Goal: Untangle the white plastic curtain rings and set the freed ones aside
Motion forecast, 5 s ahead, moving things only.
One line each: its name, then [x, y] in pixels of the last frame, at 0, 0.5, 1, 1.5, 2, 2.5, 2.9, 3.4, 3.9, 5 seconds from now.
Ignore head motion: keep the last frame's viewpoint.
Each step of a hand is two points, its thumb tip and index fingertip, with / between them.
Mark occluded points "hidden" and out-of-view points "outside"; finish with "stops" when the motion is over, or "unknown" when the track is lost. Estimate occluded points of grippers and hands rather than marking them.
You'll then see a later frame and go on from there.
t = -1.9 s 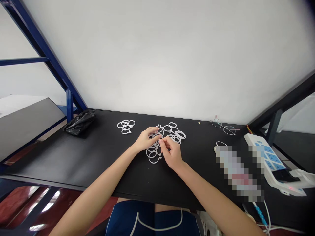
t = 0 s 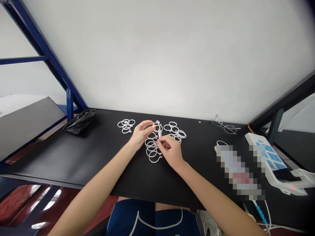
white plastic curtain ring: [155, 127] [153, 126] [150, 133] [153, 135] [155, 135] [156, 133] [154, 136] stops
left hand: [154, 128]/[151, 123] [154, 127]/[151, 122] [156, 129]/[154, 125] [158, 131]/[157, 129] [157, 130]/[153, 130] [158, 128]/[159, 129] [159, 131]/[160, 134] [161, 138]/[157, 136] [161, 138]/[156, 136] [160, 135]/[157, 139]

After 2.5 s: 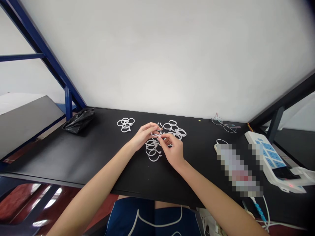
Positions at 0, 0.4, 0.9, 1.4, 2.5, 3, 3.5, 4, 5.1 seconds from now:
white plastic curtain ring: [156, 132] [154, 134] [154, 135] [154, 135] [153, 136] [153, 136] [152, 136] [152, 136] [111, 126]
left hand: [158, 127]/[159, 128] [159, 130]/[160, 133] [161, 136]/[157, 135] [161, 137]/[156, 135] [160, 133]/[157, 137] [155, 128]/[157, 137] [157, 129]/[156, 136] [156, 129]/[156, 137] [120, 120]/[113, 131]
right hand: [161, 138]/[160, 138] [160, 139]/[159, 139] [160, 139]/[158, 141] [160, 139]/[158, 141] [157, 141]/[156, 142] [158, 139]/[157, 141] [159, 139]/[157, 141] [159, 139]/[157, 140] [166, 125]/[166, 121]

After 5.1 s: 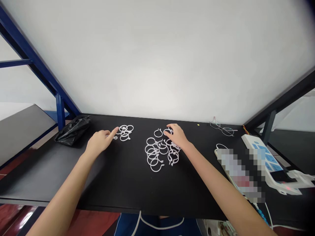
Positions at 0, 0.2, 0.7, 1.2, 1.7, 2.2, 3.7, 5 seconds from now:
white plastic curtain ring: [109, 138] [108, 140] [106, 141] stops
left hand: [118, 129]/[111, 141] [118, 134]/[112, 140] [119, 132]/[113, 131] [162, 143]/[161, 134] [165, 157]/[164, 137] [166, 158]/[166, 139] [166, 154]/[165, 138] [165, 154]/[165, 150]
right hand: [165, 131]/[166, 127] [167, 130]/[165, 128] [171, 131]/[167, 128] [166, 139]/[166, 138] [175, 135]/[174, 135] [171, 140]/[169, 134] [170, 138]/[171, 132] [161, 152]/[160, 150]

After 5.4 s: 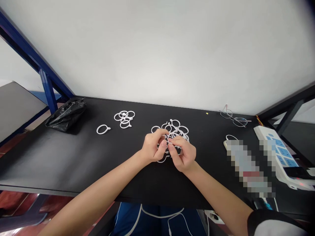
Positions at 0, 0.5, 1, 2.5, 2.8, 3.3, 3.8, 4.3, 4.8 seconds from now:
white plastic curtain ring: [165, 140] [159, 141] [160, 142] [166, 143] [168, 140] [158, 129] hidden hidden hidden
left hand: [167, 141]/[170, 137] [159, 139]/[163, 141] [157, 134]/[165, 143] [175, 146]/[172, 144] [172, 140]/[172, 141] [164, 127]/[165, 131] [144, 115]/[143, 119] [124, 111]/[124, 116] [124, 112]/[124, 116]
right hand: [171, 145]/[168, 143] [168, 142]/[170, 151] [169, 144]/[170, 154] [174, 141]/[175, 150] [175, 140]/[174, 150] [175, 138]/[171, 146] [181, 129]/[177, 130] [182, 127]/[179, 128] [184, 126]/[180, 128]

